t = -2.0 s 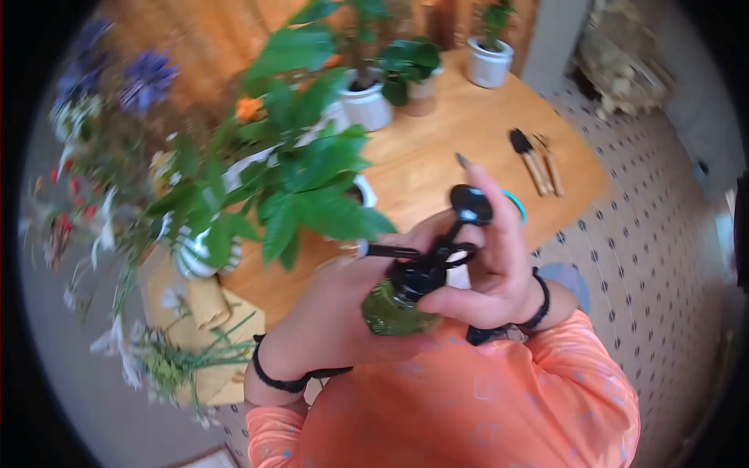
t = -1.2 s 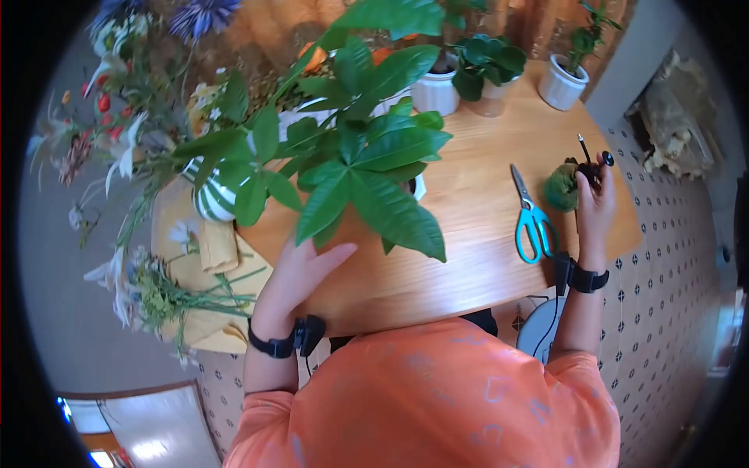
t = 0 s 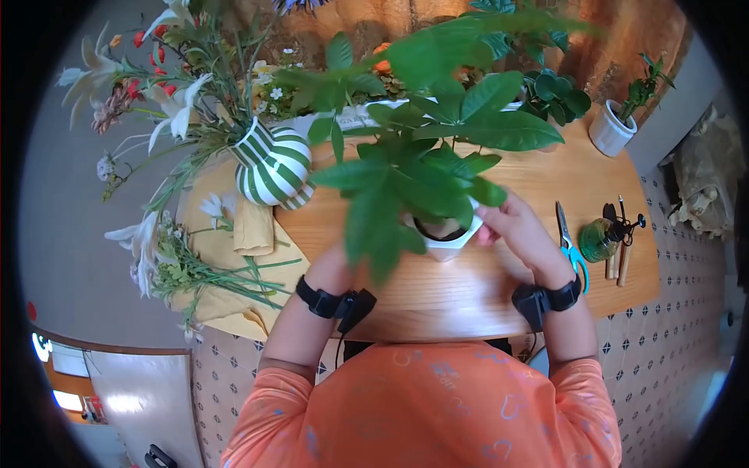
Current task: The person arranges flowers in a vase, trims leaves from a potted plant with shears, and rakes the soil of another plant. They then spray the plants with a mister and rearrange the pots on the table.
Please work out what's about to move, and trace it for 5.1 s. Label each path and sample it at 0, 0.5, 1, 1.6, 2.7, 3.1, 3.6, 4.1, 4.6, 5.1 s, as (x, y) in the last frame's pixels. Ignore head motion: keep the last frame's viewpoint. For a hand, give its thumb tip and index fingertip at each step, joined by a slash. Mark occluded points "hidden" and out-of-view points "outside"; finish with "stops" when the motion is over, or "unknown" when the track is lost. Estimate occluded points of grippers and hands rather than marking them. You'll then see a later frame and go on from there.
money tree in white faceted pot: (442, 228) (416, 250) (439, 240) (645, 111) (586, 126) stops
lucky bamboo in white ribbed pot: (612, 128) (612, 128) (612, 128) (612, 128) (612, 128) (615, 130) (640, 155) (689, 147) (471, 222) (422, 236)
left hand: (404, 213)/(415, 209) (397, 213)/(405, 204) (381, 226)/(402, 221) (646, 47)/(648, 75) (622, 150)/(613, 156) (569, 179)/(570, 188) (520, 213)/(530, 216) (663, 164)/(633, 123) (465, 264)/(453, 184) (419, 274)/(414, 203)
right hand: (479, 208)/(478, 213) (481, 238)/(465, 240) (465, 250)/(456, 237) (670, 111)/(658, 109) (626, 128)/(621, 133) (628, 124)/(625, 129) (659, 153)/(658, 156) (717, 158)/(717, 162) (512, 215)/(495, 200) (463, 231)/(458, 208)

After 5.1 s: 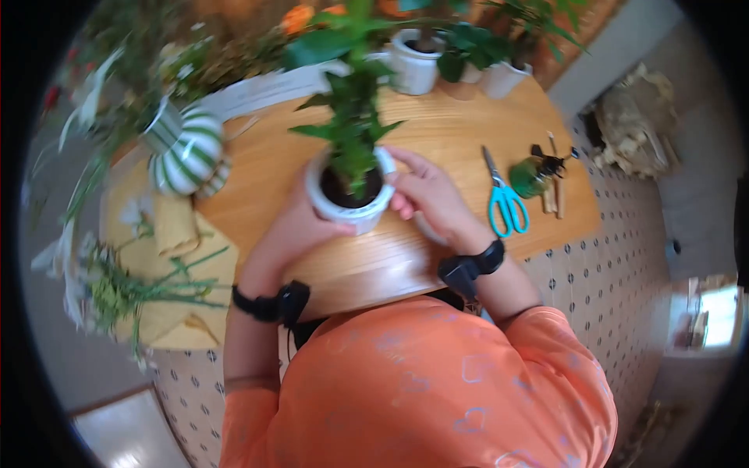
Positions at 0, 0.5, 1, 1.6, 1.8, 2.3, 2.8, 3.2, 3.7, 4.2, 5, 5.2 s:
green glass plant mister: (532, 175) (532, 175) (534, 174) (443, 234) (410, 259) (378, 263) (404, 265) (404, 249) (371, 263) (345, 269) (417, 253) (463, 226)
left hand: (356, 231)/(338, 158) (339, 239)/(310, 178) (326, 220)/(306, 185) (462, 270)/(462, 210) (440, 265)/(429, 240) (410, 263)/(412, 242) (444, 270)/(413, 233) (464, 251)/(423, 210) (404, 269)/(400, 233) (374, 269)/(376, 246) (447, 258)/(440, 230) (468, 248)/(470, 200)
right hand: (395, 177)/(385, 157) (580, 186)/(580, 184) (565, 159)/(571, 143) (491, 196)/(494, 162) (460, 190)/(453, 163) (423, 189)/(416, 164) (503, 161)/(516, 139) (573, 120)/(574, 92) (465, 167)/(496, 149) (408, 200)/(415, 191) (436, 219)/(444, 178) (468, 209)/(479, 181)

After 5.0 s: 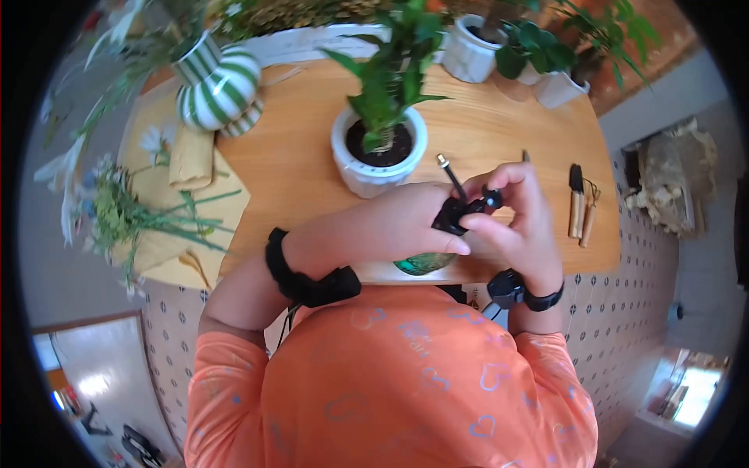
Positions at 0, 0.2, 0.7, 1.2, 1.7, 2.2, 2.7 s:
green glass plant mister: (433, 242) (502, 225) (591, 191) (577, 185) (574, 181) (574, 181) hidden
lucky bamboo in white ribbed pot: (379, 149) (379, 149) (379, 149) (379, 149) (379, 149) (377, 151) (535, 134)
left hand: (463, 255)/(462, 224) (488, 250)/(502, 200) (404, 238)/(408, 188) (336, 190)/(344, 160) (311, 181)/(323, 156) (319, 207)/(333, 157) (333, 219)/(365, 158)
right hand: (462, 211)/(481, 169) (499, 209)/(518, 183) (606, 176)/(616, 170) (595, 175)/(611, 168) (462, 145)/(448, 127) (418, 133)/(403, 130) (598, 158)/(582, 148)

